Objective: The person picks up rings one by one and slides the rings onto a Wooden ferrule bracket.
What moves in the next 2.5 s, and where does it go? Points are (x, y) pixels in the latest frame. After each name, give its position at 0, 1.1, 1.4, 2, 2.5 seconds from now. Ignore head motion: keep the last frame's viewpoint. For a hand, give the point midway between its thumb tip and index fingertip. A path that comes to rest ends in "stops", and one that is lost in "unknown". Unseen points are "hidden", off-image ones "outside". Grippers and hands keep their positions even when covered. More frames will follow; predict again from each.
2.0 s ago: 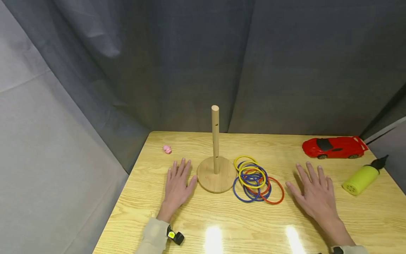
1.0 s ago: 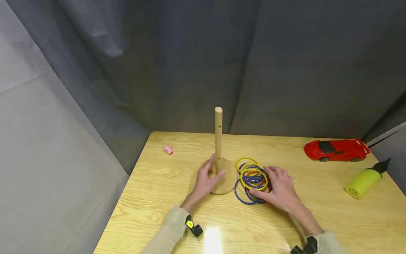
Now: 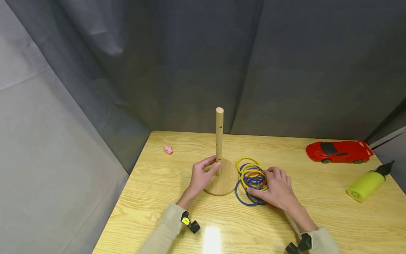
yellow plastic ring: (254, 179) (255, 177) (257, 172) (257, 151) (251, 126)
right hand: (260, 180) (261, 177) (262, 171) (261, 152) (256, 129)

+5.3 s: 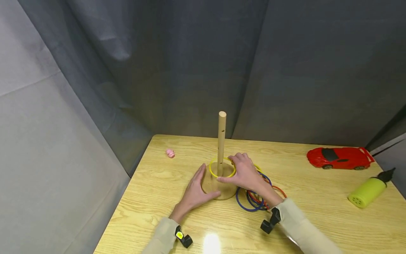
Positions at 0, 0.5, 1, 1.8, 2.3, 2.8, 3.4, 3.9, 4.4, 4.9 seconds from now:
yellow plastic ring: (222, 169) (221, 176) stops
blue plastic ring: (250, 198) (250, 198) (250, 198) (250, 198) (250, 196) (250, 197) (250, 195) (252, 184) (252, 172) (251, 159)
right hand: (229, 168) (227, 175) (225, 176) (250, 189) (255, 194) (254, 194) (254, 193) (257, 184) (257, 171) (256, 160)

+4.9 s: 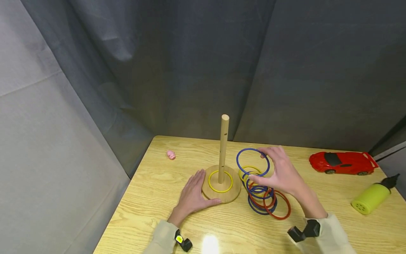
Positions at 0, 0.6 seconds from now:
blue plastic ring: (253, 163) (255, 145)
right hand: (259, 164) (260, 147)

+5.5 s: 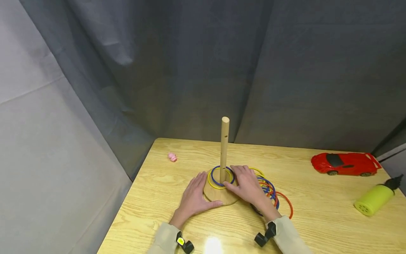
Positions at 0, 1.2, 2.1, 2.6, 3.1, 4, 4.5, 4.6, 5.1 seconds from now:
red plastic ring: (280, 206) (280, 206) (282, 206) (287, 212) (296, 211) (293, 194) (284, 182) (283, 179) (271, 166)
right hand: (233, 173) (272, 191) (281, 203) (287, 210) (295, 210) (292, 192) (284, 181) (282, 180) (272, 167)

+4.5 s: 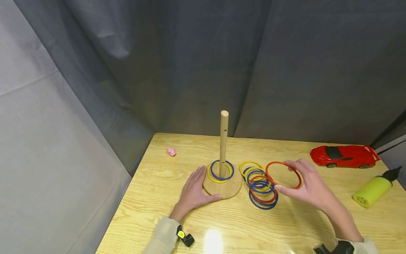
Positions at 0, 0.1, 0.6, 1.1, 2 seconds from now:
red plastic ring: (284, 176) (283, 173) (271, 160) (261, 143) (249, 117)
right hand: (283, 175) (281, 174) (271, 161) (263, 144) (250, 119)

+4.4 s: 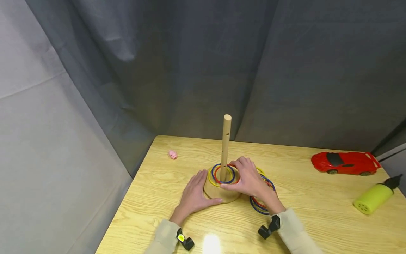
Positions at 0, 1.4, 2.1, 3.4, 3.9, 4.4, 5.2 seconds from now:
blue plastic ring: hidden hidden hidden (260, 185) (261, 184) (263, 182) (264, 168)

